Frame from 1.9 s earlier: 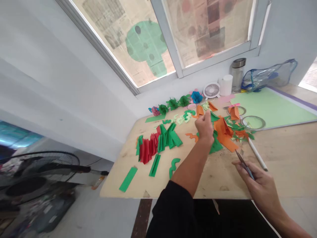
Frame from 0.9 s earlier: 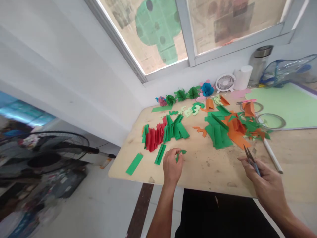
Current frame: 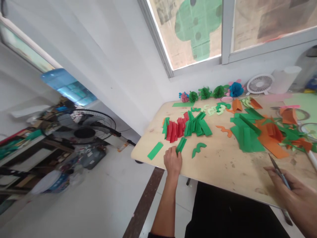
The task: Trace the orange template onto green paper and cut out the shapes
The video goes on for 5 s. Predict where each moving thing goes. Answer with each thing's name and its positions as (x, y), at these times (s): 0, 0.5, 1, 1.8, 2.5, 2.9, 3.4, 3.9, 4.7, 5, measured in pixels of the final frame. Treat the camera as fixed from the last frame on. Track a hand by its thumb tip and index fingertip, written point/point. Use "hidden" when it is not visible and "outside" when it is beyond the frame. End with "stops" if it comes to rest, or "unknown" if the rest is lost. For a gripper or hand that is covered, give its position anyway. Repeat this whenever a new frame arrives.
thread snips with blue-grey handle: (280, 173) (260, 172) (242, 171) (263, 170) (263, 170) (265, 169) (249, 169) (243, 163) (239, 183) (242, 182)
folded green paper strip: (181, 145) (201, 168) (224, 177) (244, 177) (245, 177) (246, 175) (233, 175) (227, 167) (214, 155) (216, 155)
wavy green paper cutout: (198, 149) (198, 149) (198, 149) (198, 149) (204, 149) (222, 147) (220, 144) stops
left hand: (177, 153)/(178, 149) (193, 175)/(194, 172) (220, 195)/(228, 193) (189, 152)/(197, 152) (199, 155)/(202, 150) (223, 154)/(224, 150) (229, 167)/(229, 171) (228, 167)/(227, 171) (218, 155)/(219, 155) (222, 155)/(224, 157)
right hand: (267, 169)/(264, 170) (246, 171)/(240, 172) (228, 172)/(229, 168) (248, 170)/(247, 167) (247, 171)/(247, 167) (249, 168)/(249, 165) (237, 170)/(236, 163) (232, 166)/(231, 162) (237, 174)/(231, 184) (241, 173)/(235, 182)

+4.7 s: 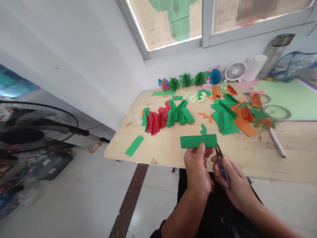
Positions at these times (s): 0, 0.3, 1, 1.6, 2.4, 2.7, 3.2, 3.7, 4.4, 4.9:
thread snips with blue-grey handle: (222, 165) (225, 163) (224, 160) (224, 160) (222, 159) (221, 158) (218, 156) stops
left hand: (203, 141)/(203, 141) (207, 141)/(208, 142) (209, 141)/(210, 143) (209, 141)/(210, 143) (205, 142)/(206, 142) (204, 142)/(206, 142) (212, 145)/(211, 148) (213, 144)/(213, 148) stops
right hand: (221, 157)/(215, 167) (224, 155)/(218, 165) (223, 154)/(222, 171) (223, 155)/(223, 173) (221, 155)/(216, 163) (221, 157)/(216, 162) (220, 158)/(216, 165) (219, 156)/(222, 173) (220, 156)/(224, 176) (220, 156)/(225, 175)

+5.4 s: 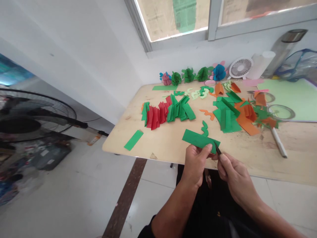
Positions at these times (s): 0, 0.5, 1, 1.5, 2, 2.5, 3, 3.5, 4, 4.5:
right hand: (220, 154)/(225, 174) (219, 153)/(225, 173) (219, 154)/(217, 165) (219, 155)/(216, 166) (218, 154)/(216, 165) (217, 155)/(218, 169) (217, 155)/(218, 168) (217, 155)/(217, 166) (217, 155)/(215, 165) (217, 154)/(213, 163)

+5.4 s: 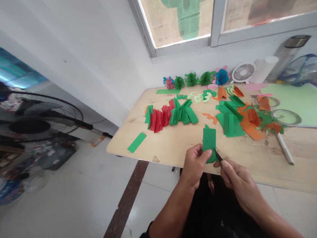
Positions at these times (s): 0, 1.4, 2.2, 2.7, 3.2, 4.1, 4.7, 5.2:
thread snips with blue-grey handle: (218, 157) (218, 157) (219, 157) (218, 156) (220, 158) (228, 149) (226, 161) (228, 164)
folded green paper strip: (210, 145) (210, 147) (210, 147) (210, 148) (211, 148) (215, 155) (209, 150) (214, 156)
right hand: (221, 160)/(216, 169) (221, 160)/(222, 174) (221, 159)/(219, 172) (220, 160)/(218, 172) (223, 161)/(220, 175) (220, 153)/(220, 158) (230, 164)/(225, 173) (229, 165)/(240, 184)

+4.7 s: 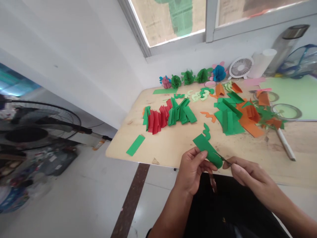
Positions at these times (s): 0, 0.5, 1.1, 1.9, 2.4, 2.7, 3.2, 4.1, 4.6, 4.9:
thread snips with blue-grey handle: (226, 161) (228, 164) (226, 159) (222, 157) (223, 155) (222, 155) (222, 155) (221, 155) (220, 156) (219, 156)
folded green paper strip: (208, 151) (213, 157) (217, 161) (217, 159) (218, 158) (218, 158) (218, 158) (217, 159) (216, 161) (214, 161)
left hand: (210, 151)/(208, 155) (212, 156)/(213, 161) (219, 158)/(217, 161) (219, 157)/(217, 156) (220, 156)/(218, 156) (219, 155)/(217, 154) (220, 156)/(218, 155) (219, 158)/(217, 155) (216, 156)/(215, 154) (214, 155)/(213, 151)
right hand: (230, 164)/(226, 173) (230, 165)/(241, 185) (226, 166)/(226, 180) (225, 163)/(233, 184) (226, 162)/(234, 183) (224, 164)/(233, 185) (224, 164)/(234, 185) (224, 165)/(233, 185) (223, 164)/(229, 184) (221, 165)/(226, 184)

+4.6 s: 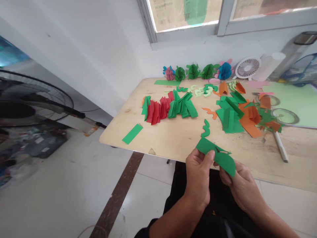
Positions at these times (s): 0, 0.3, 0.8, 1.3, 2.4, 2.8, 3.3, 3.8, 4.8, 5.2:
folded green paper strip: (216, 155) (215, 155) (214, 155) (214, 155) (210, 155) (210, 155) (209, 156) (210, 157) (212, 159) (213, 160)
left hand: (218, 150)/(216, 149) (215, 149)/(214, 146) (215, 149)/(214, 147) (214, 149)/(213, 147) (212, 149)/(210, 151) (212, 148)/(210, 151) (211, 148)/(209, 153) (213, 148)/(210, 155) (216, 148)/(211, 155) (215, 149)/(211, 157)

